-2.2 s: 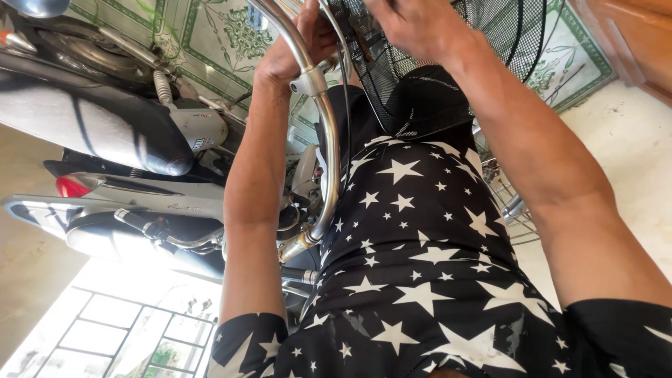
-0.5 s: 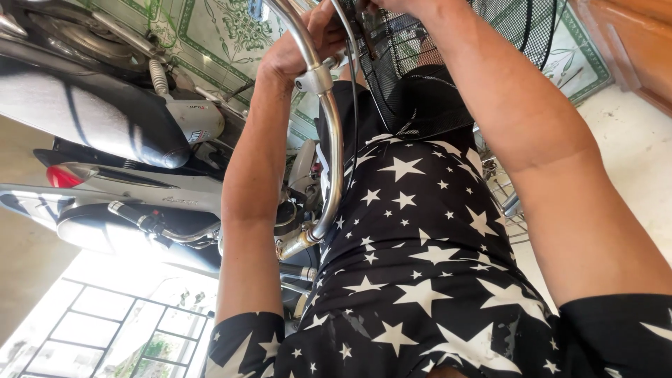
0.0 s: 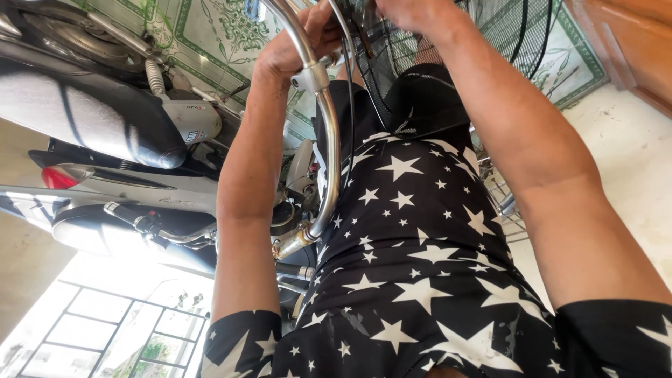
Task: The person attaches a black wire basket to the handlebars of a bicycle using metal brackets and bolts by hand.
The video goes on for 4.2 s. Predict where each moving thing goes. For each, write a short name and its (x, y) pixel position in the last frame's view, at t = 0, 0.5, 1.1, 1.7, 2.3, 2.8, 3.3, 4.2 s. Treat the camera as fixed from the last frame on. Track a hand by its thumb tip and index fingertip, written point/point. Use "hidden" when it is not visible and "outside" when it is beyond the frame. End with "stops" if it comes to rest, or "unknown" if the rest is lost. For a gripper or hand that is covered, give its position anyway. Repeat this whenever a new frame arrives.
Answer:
small metal wrench: hidden hidden outside (388, 51) (384, 48) hidden hidden hidden
left hand: (325, 7)/(350, 10) (338, 25)/(352, 17) (371, 1)/(375, 3) (348, 34)/(351, 8) (344, 19)/(350, 19) (328, 13)/(344, 17) (314, 1)/(327, 26) (322, 19)/(331, 24)

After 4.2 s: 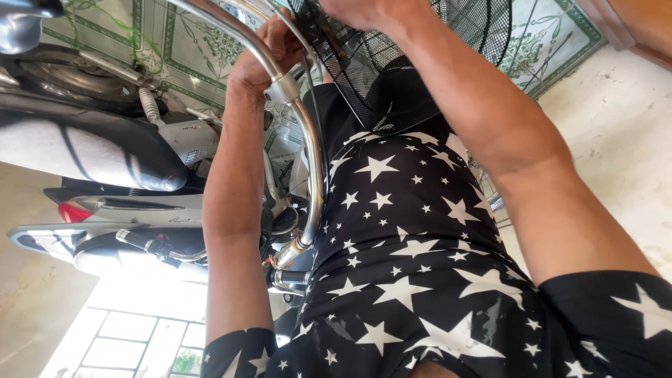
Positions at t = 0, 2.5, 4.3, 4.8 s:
left hand: (294, 27)/(304, 30) (309, 27)/(321, 10) (300, 16)/(325, 10) (307, 18)/(325, 31)
right hand: outside/(323, 7) (341, 9)/(348, 19) unknown

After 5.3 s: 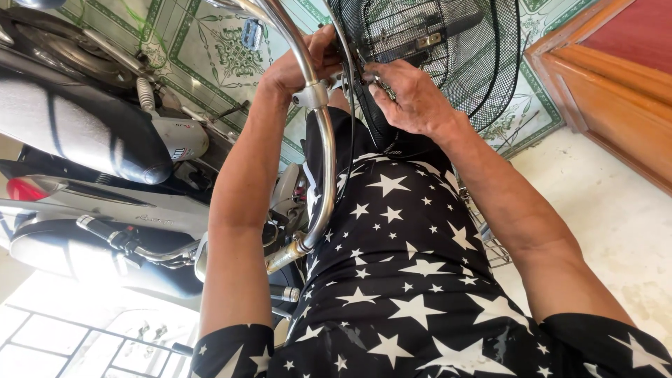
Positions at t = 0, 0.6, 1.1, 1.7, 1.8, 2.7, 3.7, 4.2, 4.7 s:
small metal wrench: (376, 80) (368, 79) (366, 79) hidden hidden (385, 51) (363, 41) hidden hidden
right hand: (371, 89)/(367, 68) (375, 110)/(368, 85) (369, 107)/(362, 84) (340, 22)/(347, 34) (342, 13)/(350, 34) (369, 53)/(370, 45) (349, 45)/(345, 41) (342, 15)/(347, 28) (336, 13)/(347, 26)

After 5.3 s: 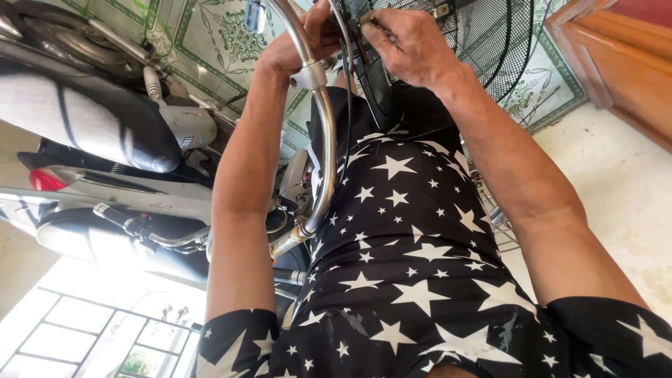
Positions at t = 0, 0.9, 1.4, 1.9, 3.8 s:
left hand: (322, 6)/(349, 12) (322, 10)/(346, 16) (317, 12)/(342, 10) (322, 3)/(344, 11) (321, 8)/(338, 3)
right hand: (363, 31)/(363, 27) (337, 3)/(349, 19) unknown

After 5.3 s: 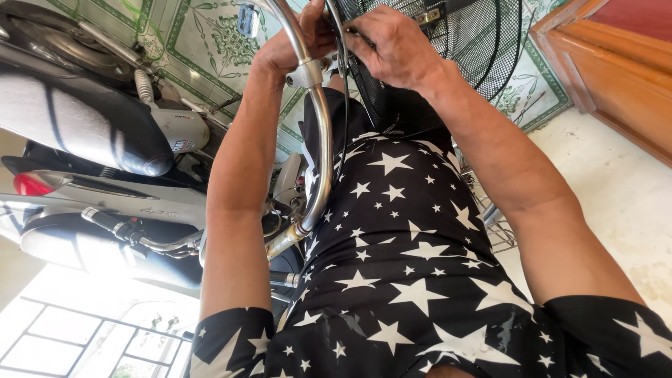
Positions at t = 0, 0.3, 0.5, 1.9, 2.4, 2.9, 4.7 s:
small metal wrench: (359, 38) hidden hidden hidden (372, 20) (373, 52) hidden
left hand: (320, 5)/(346, 18) (317, 3)/(341, 13) (324, 11)/(341, 20) (343, 25)/(340, 27) (336, 20)/(339, 35) (340, 14)/(345, 31) (334, 17)/(340, 31)
right hand: (346, 41)/(352, 35) (333, 7)/(335, 12) (332, 8)/(328, 20) outside/(344, 4) (362, 21)/(364, 21) (361, 58)/(358, 43) (360, 4)/(361, 1)

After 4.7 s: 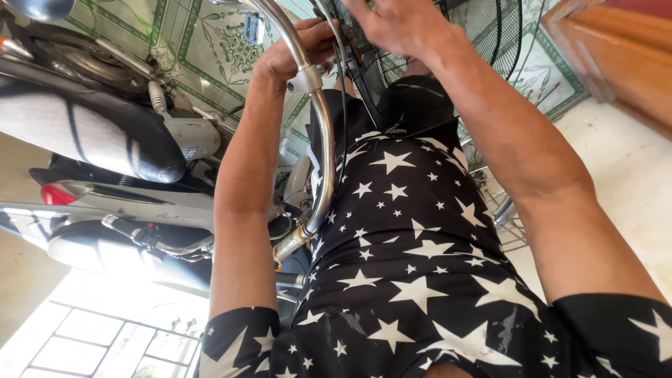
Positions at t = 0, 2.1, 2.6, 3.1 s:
small metal wrench: hidden hidden (373, 27) (369, 52)

